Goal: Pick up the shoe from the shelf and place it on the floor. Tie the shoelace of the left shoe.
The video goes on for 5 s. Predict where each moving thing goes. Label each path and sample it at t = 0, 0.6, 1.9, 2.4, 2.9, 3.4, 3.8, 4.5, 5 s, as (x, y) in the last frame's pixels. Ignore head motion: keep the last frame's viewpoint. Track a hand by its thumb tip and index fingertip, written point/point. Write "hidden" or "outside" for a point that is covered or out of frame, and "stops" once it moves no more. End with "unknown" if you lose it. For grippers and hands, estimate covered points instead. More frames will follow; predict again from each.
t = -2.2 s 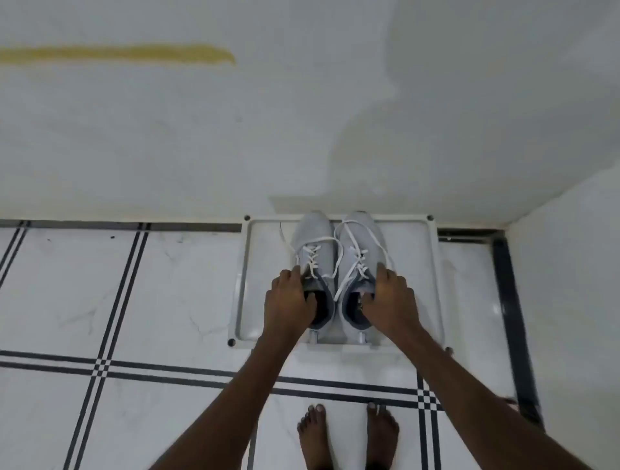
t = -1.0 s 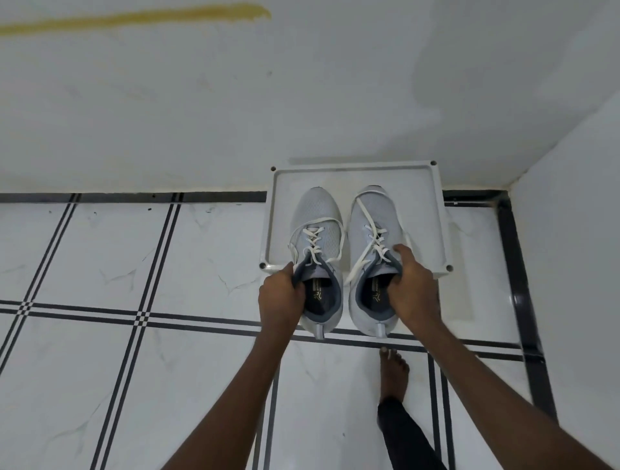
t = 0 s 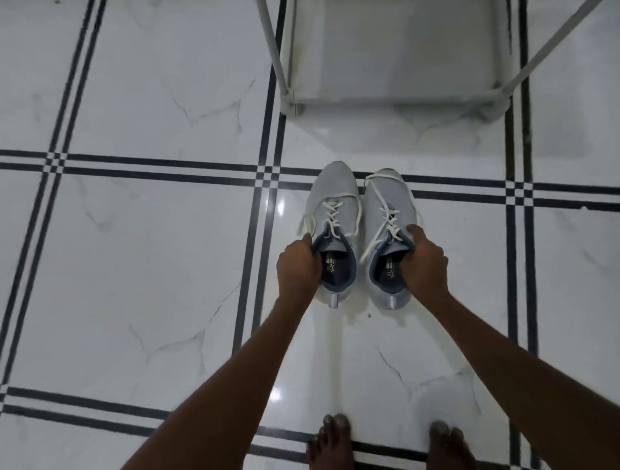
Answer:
grey sneaker with white laces: (333, 233) (325, 221) (309, 227) (306, 227) (303, 233) (304, 236) (302, 234) stops
left hand: (311, 249)/(313, 248) (318, 227)/(306, 213) (281, 225)/(275, 227) (256, 216)/(258, 214) (307, 199)/(307, 187) (293, 200)/(299, 204) (289, 203)/(294, 201) (267, 212)/(249, 201) (289, 219)/(287, 214)
right hand: (412, 257)/(408, 231) (353, 231)/(357, 191) (335, 225)/(338, 239) (335, 211)/(343, 221) (320, 174)/(310, 179) (308, 175)/(307, 178) (296, 209)/(286, 207) (339, 195)/(351, 202) (306, 214)/(306, 218)

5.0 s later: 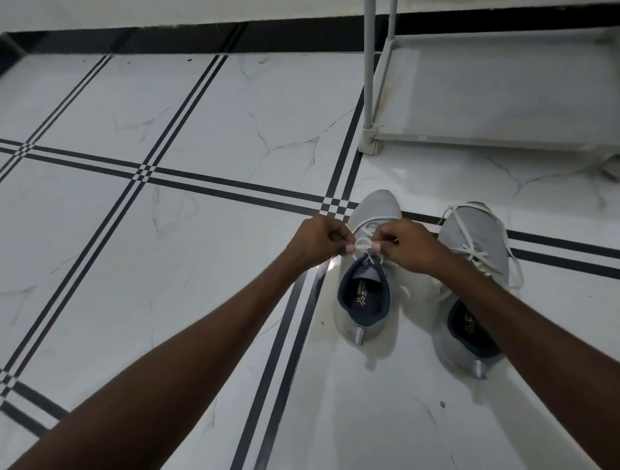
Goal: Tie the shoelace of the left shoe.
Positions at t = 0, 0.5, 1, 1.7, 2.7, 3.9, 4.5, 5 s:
left hand: (353, 251)/(351, 245) (360, 250)/(358, 244) (360, 253)/(357, 243) (336, 266)/(336, 266) (362, 216)/(369, 217) (381, 240)/(382, 245) (373, 248)/(363, 252) (346, 259)/(350, 261)
right hand: (375, 247)/(375, 252) (394, 253)/(369, 252) (373, 247)/(378, 246) (388, 256)/(398, 268) (399, 230)/(391, 233) (385, 237)/(385, 236) (382, 247)/(381, 246) (421, 254)/(402, 251)

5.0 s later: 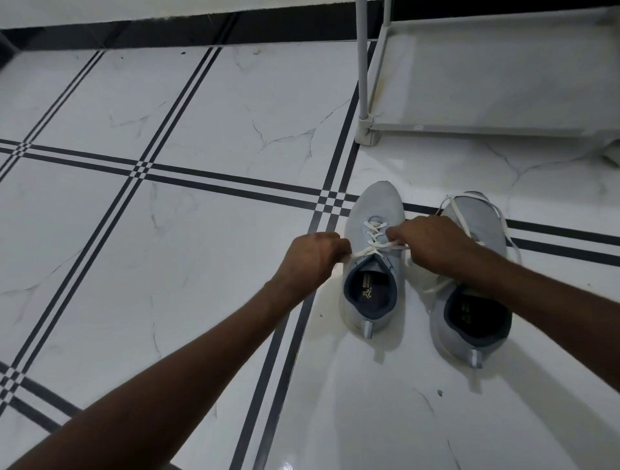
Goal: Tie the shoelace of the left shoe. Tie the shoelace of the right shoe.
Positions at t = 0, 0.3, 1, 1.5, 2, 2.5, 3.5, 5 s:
grey sneaker with white laces: (373, 257) (376, 257) (367, 265) (363, 271) (379, 274) (453, 261) stops
grey sneaker with white laces: (472, 279) (472, 279) (472, 279) (472, 279) (472, 279) (480, 278) (482, 281) (500, 286)
left hand: (343, 252)/(348, 254) (323, 258)/(328, 262) (360, 251)/(354, 236) (347, 267)/(343, 265) (352, 252)/(341, 255) (450, 276)/(461, 253) (420, 273)/(418, 278) (502, 238)/(507, 246)
right hand: (418, 245)/(399, 242) (425, 250)/(406, 248) (393, 248)/(390, 246) (397, 264)/(389, 262) (414, 269)/(419, 253) (493, 282)/(491, 267) (524, 284)/(552, 301) (534, 202)/(527, 213)

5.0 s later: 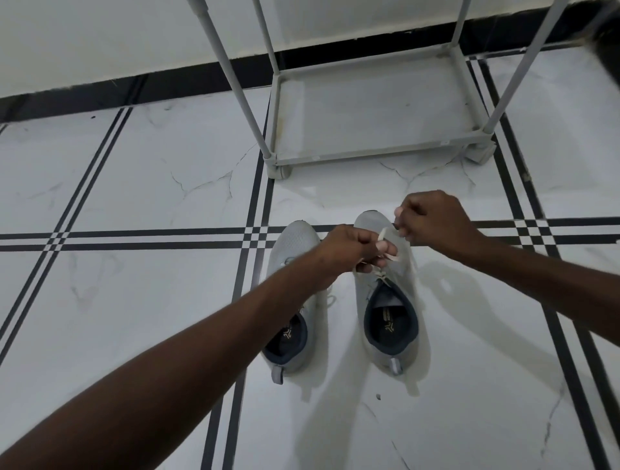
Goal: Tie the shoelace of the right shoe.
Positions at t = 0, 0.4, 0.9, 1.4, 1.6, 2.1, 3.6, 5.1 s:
left hand: (384, 246)/(391, 252) (368, 254)/(375, 242) (365, 240)/(378, 223) (343, 266)/(336, 253) (321, 257)/(317, 238) (361, 281)/(361, 269) (335, 292)/(337, 302) (383, 265)/(387, 271)
right hand: (401, 211)/(399, 220) (383, 247)/(376, 235) (369, 245)/(359, 229) (401, 230)/(410, 237) (412, 266)/(414, 269) (397, 277)/(388, 274) (413, 283)/(430, 297) (386, 272)/(384, 258)

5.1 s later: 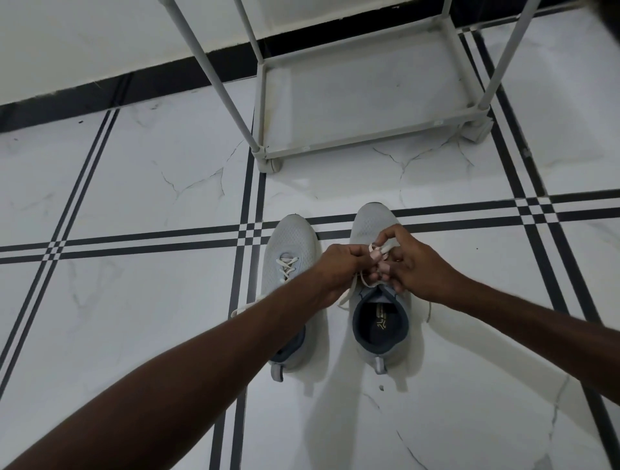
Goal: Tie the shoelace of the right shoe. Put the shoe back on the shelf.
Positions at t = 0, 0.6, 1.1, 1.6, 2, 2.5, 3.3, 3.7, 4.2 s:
grey sneaker with white laces: (289, 281) (289, 281) (289, 281) (289, 281) (289, 281) (289, 281) (289, 281) (289, 281) (292, 300)
grey sneaker with white laces: (380, 287) (379, 287) (380, 286) (380, 285) (382, 287) (382, 286) (382, 288) (382, 290) (367, 302)
left hand: (379, 255)/(383, 261) (372, 268)/(370, 264) (359, 270)/(362, 260) (327, 306)/(329, 309) (322, 303)/(327, 308) (378, 294)/(369, 266) (362, 292)/(356, 292) (318, 272)/(294, 241) (291, 337)/(281, 320)
right hand: (382, 262)/(379, 247) (383, 260)/(373, 269) (390, 265)/(381, 266) (442, 272)/(421, 274) (431, 267)/(423, 275) (408, 281)/(399, 264) (405, 283)/(404, 282) (392, 302)/(418, 269) (381, 331)/(395, 307)

